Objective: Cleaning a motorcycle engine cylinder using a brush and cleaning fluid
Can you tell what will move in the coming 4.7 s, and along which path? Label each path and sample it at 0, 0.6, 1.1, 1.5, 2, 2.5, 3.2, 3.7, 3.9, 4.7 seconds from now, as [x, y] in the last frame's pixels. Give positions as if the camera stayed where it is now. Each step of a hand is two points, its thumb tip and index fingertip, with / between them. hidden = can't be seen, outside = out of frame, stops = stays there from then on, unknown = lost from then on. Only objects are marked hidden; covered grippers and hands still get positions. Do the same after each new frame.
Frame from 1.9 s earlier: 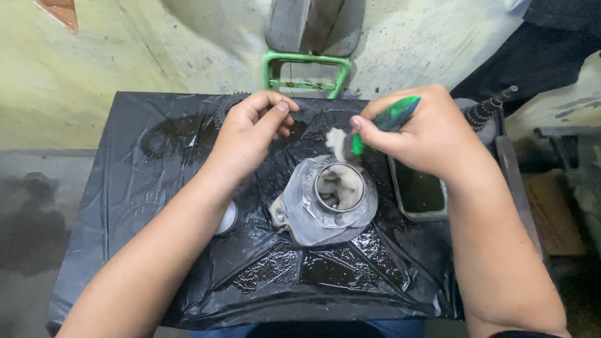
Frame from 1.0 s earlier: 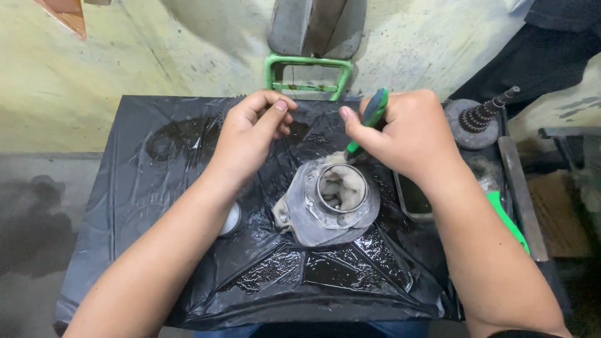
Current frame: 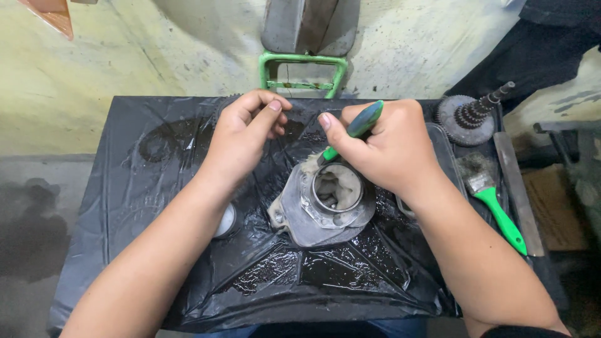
green-handled paintbrush with foamy white bristles: [340, 143] [372, 154] [416, 124] [392, 136] [409, 122] [404, 158] [386, 186] [420, 182] [448, 171] [414, 161]
left hand: [276, 104]/[287, 104] [279, 105]/[289, 110] [280, 105]/[290, 110] [282, 106]/[290, 111] [282, 107]/[291, 113] stops
right hand: [326, 115]/[356, 150] [368, 115]/[416, 161] [406, 116]/[404, 127] [389, 140]/[384, 129] [401, 124]/[409, 117] [398, 172]/[394, 170] [376, 208]/[373, 200] [423, 200]/[407, 194] [448, 174]/[438, 182] [401, 157]/[404, 158]

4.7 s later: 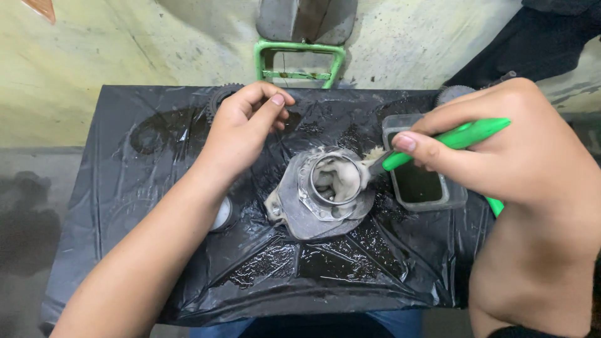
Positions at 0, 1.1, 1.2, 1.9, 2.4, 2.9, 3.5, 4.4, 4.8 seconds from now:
green-handled paintbrush with foamy white bristles: [415, 152] [339, 173] [344, 171] [337, 170] [358, 161] [350, 186] [334, 172] [343, 184] [345, 162]
right hand: [403, 148]/[405, 148] [311, 179]/[336, 173] [318, 168]/[339, 171] [308, 173]/[329, 169] [353, 171]/[353, 145] [364, 201]/[348, 197] [356, 170]/[337, 155] [341, 199]/[347, 191] [341, 159]/[370, 156]

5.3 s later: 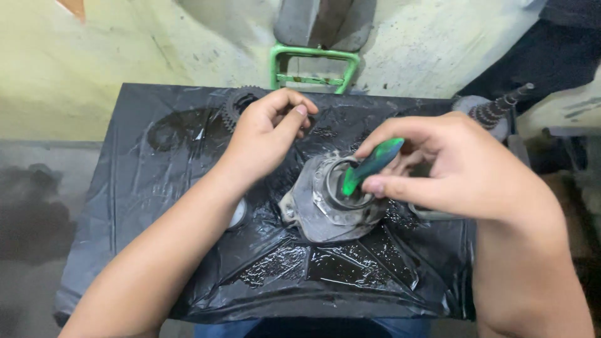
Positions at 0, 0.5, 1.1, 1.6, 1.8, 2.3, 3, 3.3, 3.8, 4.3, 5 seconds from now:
green-handled paintbrush with foamy white bristles: [358, 174] [368, 183] [366, 179] [366, 172] [360, 187] [362, 182] [356, 179] [363, 168] [362, 162] [360, 173] [364, 164]
right hand: [368, 191]/[356, 163] [381, 189]/[371, 177] [366, 157]/[358, 173] [362, 151]/[390, 148] [369, 202]/[358, 196] [354, 178]/[346, 161] [364, 174]/[361, 173] [364, 141]/[391, 157] [360, 146]/[394, 154] [372, 175]/[367, 164] [356, 145]/[402, 157]

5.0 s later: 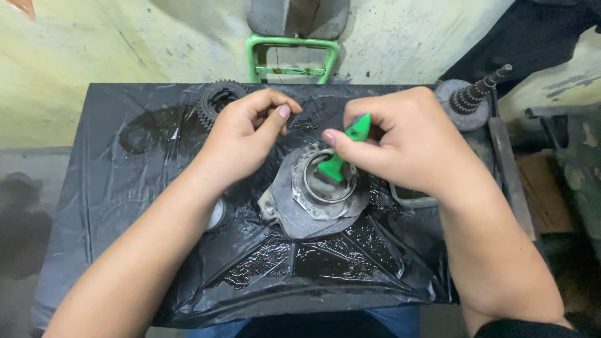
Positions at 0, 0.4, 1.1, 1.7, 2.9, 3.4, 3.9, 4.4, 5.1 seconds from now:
green-handled paintbrush with foamy white bristles: [338, 158] [334, 151] [342, 148] [348, 148] [386, 121] [373, 154] [334, 190] [354, 191] [454, 159]
right hand: [329, 138]/[376, 148] [340, 150]/[343, 144] [337, 133]/[361, 135] [346, 118]/[364, 128] [398, 76]/[414, 82] [386, 165]/[387, 139] [342, 207]/[334, 188] [373, 215]/[358, 201] [548, 172]/[496, 150]

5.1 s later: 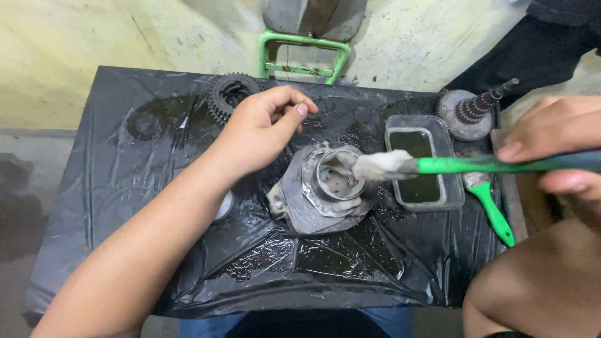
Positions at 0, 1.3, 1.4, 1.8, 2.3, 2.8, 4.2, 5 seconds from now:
green-handled paintbrush with foamy white bristles: [465, 165] [339, 173] [338, 180] [328, 174] [321, 177] [325, 179] [397, 166] [366, 202]
right hand: [557, 182]/[506, 160] [328, 175]/[338, 172] [330, 179]/[337, 179] [329, 181]/[322, 173] [315, 181]/[320, 176] [318, 187]/[322, 174] [417, 170]/[408, 143] [395, 226]/[358, 225]

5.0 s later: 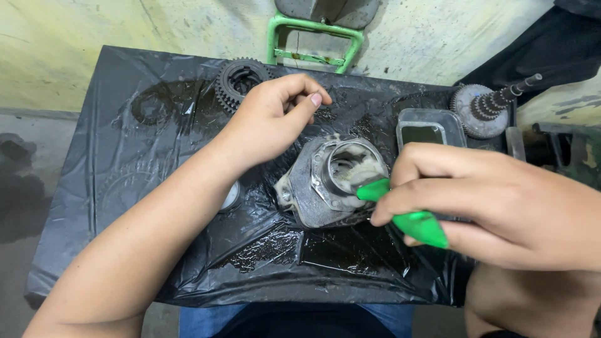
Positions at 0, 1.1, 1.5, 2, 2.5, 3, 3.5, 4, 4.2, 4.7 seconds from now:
green-handled paintbrush with foamy white bristles: [385, 197] [436, 129] [416, 132] [448, 115] [465, 118] [416, 185] [366, 177] [428, 182] [434, 183] [448, 213]
left hand: [318, 99]/[328, 105] [317, 100]/[327, 107] [316, 102]/[327, 108] [316, 102]/[326, 108] [319, 102]/[328, 109] [316, 87]/[327, 93] [264, 58]/[318, 84] [261, 51]/[316, 83] [267, 52]/[318, 83] [280, 53]/[320, 82]
right hand: [416, 224]/[375, 221] [474, 103]/[459, 93] [440, 102]/[438, 99] [488, 58]/[497, 69] [555, 81]/[506, 70] [406, 214]/[442, 179] [336, 164]/[365, 168] [481, 175]/[473, 167] [509, 189]/[479, 168] [523, 240]/[489, 215]

